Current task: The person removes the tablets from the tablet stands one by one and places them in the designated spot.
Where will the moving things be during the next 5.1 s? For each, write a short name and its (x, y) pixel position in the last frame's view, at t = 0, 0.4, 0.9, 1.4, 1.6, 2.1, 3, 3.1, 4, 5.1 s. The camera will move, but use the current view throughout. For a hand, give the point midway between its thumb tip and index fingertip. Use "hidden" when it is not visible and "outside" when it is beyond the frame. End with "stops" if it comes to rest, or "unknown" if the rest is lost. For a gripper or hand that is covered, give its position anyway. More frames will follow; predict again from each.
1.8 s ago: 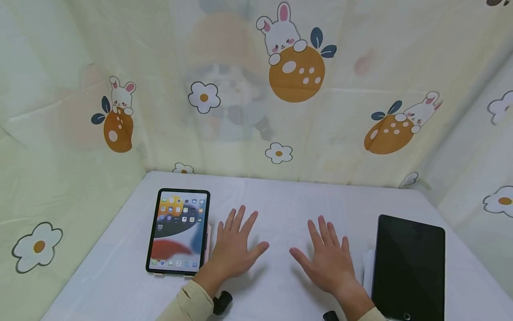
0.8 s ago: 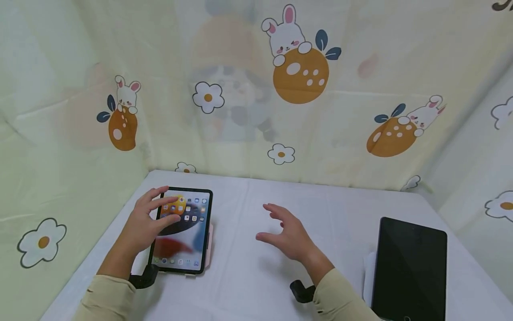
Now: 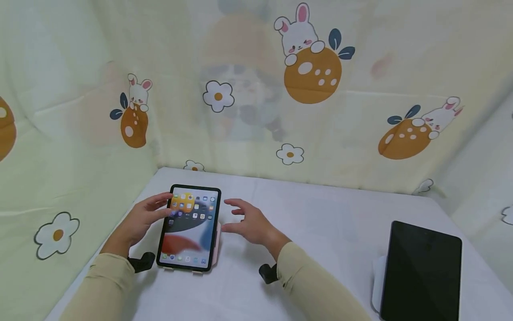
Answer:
small tablet with lit screen: (189, 227) (189, 227) (190, 227) (190, 227) (193, 222) (219, 220) (259, 219) (260, 219) (260, 222) (258, 226)
left hand: (186, 200) (192, 201) (194, 200) (194, 200) (196, 198) (218, 196) (257, 194) (258, 194) (259, 197) (260, 199)
right hand: (233, 211) (224, 209) (219, 207) (219, 205) (222, 203) (249, 199) (288, 199) (289, 199) (289, 204) (285, 206)

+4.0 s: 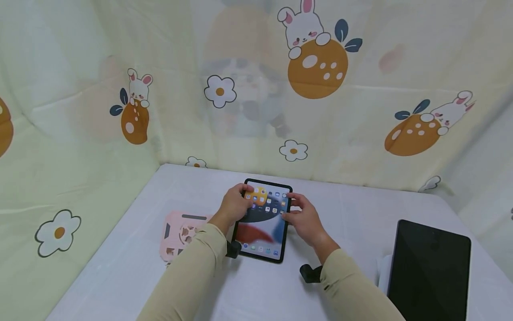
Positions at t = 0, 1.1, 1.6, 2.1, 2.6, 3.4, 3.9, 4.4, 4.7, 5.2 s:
small tablet with lit screen: (263, 220) (261, 224) (260, 229) stops
left hand: (262, 194) (263, 197) (263, 200) (265, 203) (281, 197) (347, 222) (370, 240) (396, 253) (403, 253) (408, 252)
right hand: (292, 202) (288, 204) (287, 210) (288, 211) (304, 200) (445, 240) unknown

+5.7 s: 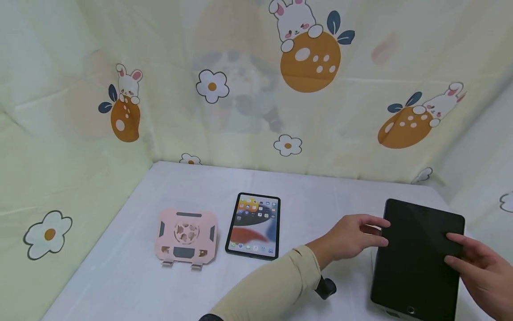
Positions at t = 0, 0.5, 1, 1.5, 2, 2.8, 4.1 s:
large black tablet with dark screen: (418, 259) (385, 240) (342, 222) (322, 220) (314, 224) (309, 227) (308, 231)
left hand: (392, 233) (360, 210) (323, 196) (306, 196) (300, 200) (297, 203) (297, 209)
right hand: (446, 237) (415, 221) (373, 199) (352, 199) (343, 203) (338, 208) (334, 214)

